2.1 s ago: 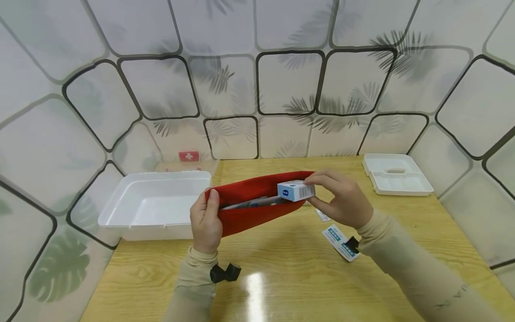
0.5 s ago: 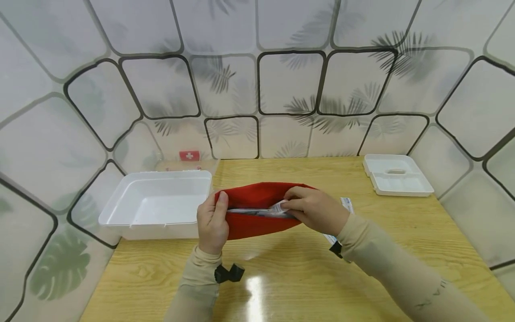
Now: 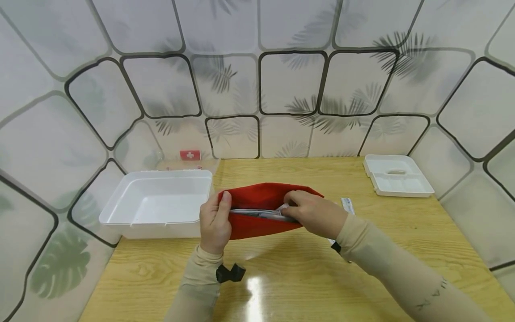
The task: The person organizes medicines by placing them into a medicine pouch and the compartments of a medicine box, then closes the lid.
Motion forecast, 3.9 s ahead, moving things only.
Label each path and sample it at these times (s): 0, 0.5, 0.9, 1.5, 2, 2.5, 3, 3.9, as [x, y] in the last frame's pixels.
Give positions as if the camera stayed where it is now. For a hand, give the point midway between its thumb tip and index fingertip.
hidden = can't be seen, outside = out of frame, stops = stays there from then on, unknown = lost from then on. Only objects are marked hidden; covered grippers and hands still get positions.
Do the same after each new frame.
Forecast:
red zippered pouch: [264, 211] [266, 213] [256, 206] [217, 186] [221, 186] [236, 192] [237, 193] [249, 203]
light blue medicine carton: [283, 210] [281, 206] [279, 203] [245, 171] [249, 172] [262, 181] [265, 183] [277, 194]
blister pack of green capsules: hidden hidden hidden [245, 205] [243, 209] [253, 215] [276, 235] [286, 241]
left hand: [232, 196] [236, 196] [215, 191] [172, 185] [179, 185] [192, 185] [194, 187] [207, 192]
right hand: [284, 215] [278, 219] [289, 203] [281, 196] [245, 212] [254, 226] [285, 247] [294, 240]

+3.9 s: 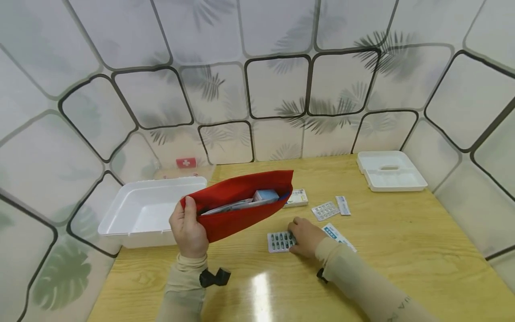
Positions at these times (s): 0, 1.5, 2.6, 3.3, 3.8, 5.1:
red zippered pouch: [239, 205] [242, 211] [265, 219] [270, 222] [270, 221] [223, 201]
light blue medicine carton: [266, 195] [267, 203] [283, 213] hidden hidden [248, 191]
blister pack of green capsules: [281, 241] [323, 178] [276, 221] [264, 226] [260, 227] [206, 207]
left hand: [197, 196] [200, 202] [227, 206] [239, 208] [241, 208] [181, 196]
right hand: [289, 240] [336, 184] [290, 218] [277, 225] [272, 227] [315, 181]

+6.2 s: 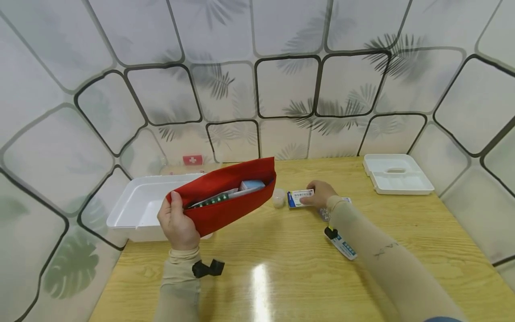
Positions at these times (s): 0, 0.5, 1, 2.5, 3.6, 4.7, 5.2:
red zippered pouch: [225, 195] [226, 195] [233, 198] [265, 217] [284, 230] [228, 193] [233, 195]
blister pack of green capsules: [212, 200] [212, 200] [218, 202] [254, 218] [282, 237] [215, 200] [219, 201]
flat white medicine carton with dark blue end: [302, 199] [319, 185] [337, 176] [314, 197] [289, 225] [228, 190] [232, 191]
left hand: [182, 190] [182, 189] [190, 190] [229, 204] [259, 214] [184, 190] [190, 190]
right hand: [304, 194] [327, 181] [345, 174] [315, 195] [294, 228] [305, 187] [283, 193]

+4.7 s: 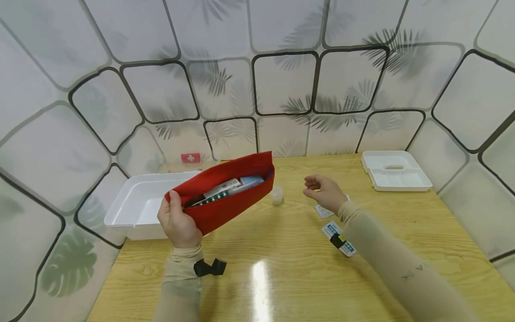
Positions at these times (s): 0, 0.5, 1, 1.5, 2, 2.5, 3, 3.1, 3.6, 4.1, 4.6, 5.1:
red zippered pouch: [225, 191] [230, 193] [235, 198] [247, 211] [257, 212] [259, 214] [263, 215] [263, 215] [263, 216] [264, 218] [263, 218] [258, 212]
light blue medicine carton: [251, 181] [256, 183] [262, 189] [274, 202] [281, 206] hidden hidden hidden hidden [287, 205] [286, 203] [285, 201]
blister pack of green capsules: [212, 198] [216, 199] [223, 204] [234, 215] [241, 219] [250, 221] [255, 224] [256, 224] [256, 227] [255, 230] [255, 229] [250, 221]
flat white medicine carton with dark blue end: [223, 188] [227, 190] [234, 193] [246, 204] [256, 208] [265, 210] [268, 212] [268, 212] [270, 210] [271, 211] [271, 209] [256, 207]
small translucent white bottle: [277, 195] [277, 195] [287, 188] [298, 181] [327, 166] [293, 207] [287, 212] [287, 214] [285, 221] [281, 223] [280, 221] [283, 216]
left hand: [181, 188] [186, 188] [194, 190] [203, 198] [211, 201] [219, 203] [224, 205] [226, 206] [224, 210] [221, 215] [221, 215] [211, 206]
right hand: [303, 184] [282, 191] [277, 196] [296, 183] [323, 165] [294, 211] [288, 216] [288, 217] [286, 225] [291, 237] [288, 234] [308, 190]

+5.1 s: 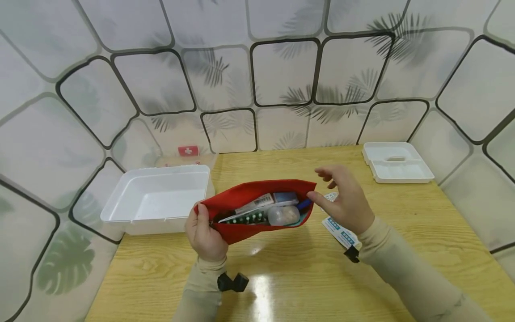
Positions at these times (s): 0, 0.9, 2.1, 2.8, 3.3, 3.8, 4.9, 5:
red zippered pouch: [257, 209] [290, 187] [305, 194] [302, 190] [292, 195] [285, 207] [276, 206] [276, 206]
light blue medicine carton: [285, 198] hidden [321, 193] [312, 188] [307, 191] hidden hidden hidden
blister pack of green capsules: [249, 218] [274, 187] hidden [298, 200] [292, 209] [280, 216] [272, 210] [271, 210]
flat white medicine carton with dark blue end: [255, 204] [284, 180] [303, 193] [296, 191] [290, 197] [285, 202] [281, 198] [280, 198]
small translucent white bottle: [283, 215] [307, 186] [323, 204] [317, 198] [310, 204] hidden hidden hidden
left hand: [209, 204] [250, 193] [267, 210] [270, 215] [260, 219] [251, 213] [241, 207] [241, 206]
right hand: [309, 187] [336, 156] [268, 217] [267, 222] [259, 232] [292, 211] stops

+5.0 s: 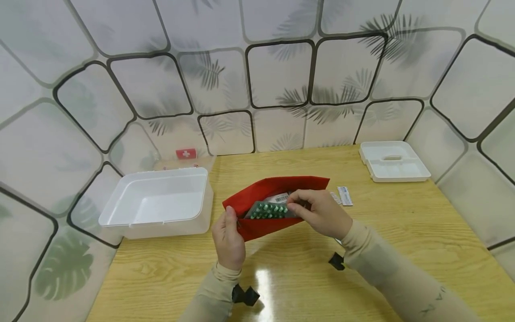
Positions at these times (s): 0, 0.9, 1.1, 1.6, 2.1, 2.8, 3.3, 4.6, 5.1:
red zippered pouch: [274, 206] [279, 198] [282, 194] [288, 203] [258, 206] [261, 220] [261, 206] hidden [179, 186]
blister pack of green capsules: [269, 210] [274, 208] [279, 205] hidden hidden hidden hidden hidden hidden
large white plastic medicine box: [158, 202] [158, 202] [158, 202] [158, 202] [158, 202] [158, 202] [158, 202] [172, 213] [201, 216]
left hand: [238, 207] [254, 209] [260, 212] [266, 216] [212, 210] [210, 203] [226, 204] unknown
right hand: [287, 207] [260, 230] [261, 228] [274, 225] [300, 206] [295, 208] [295, 195] [208, 218] [248, 222]

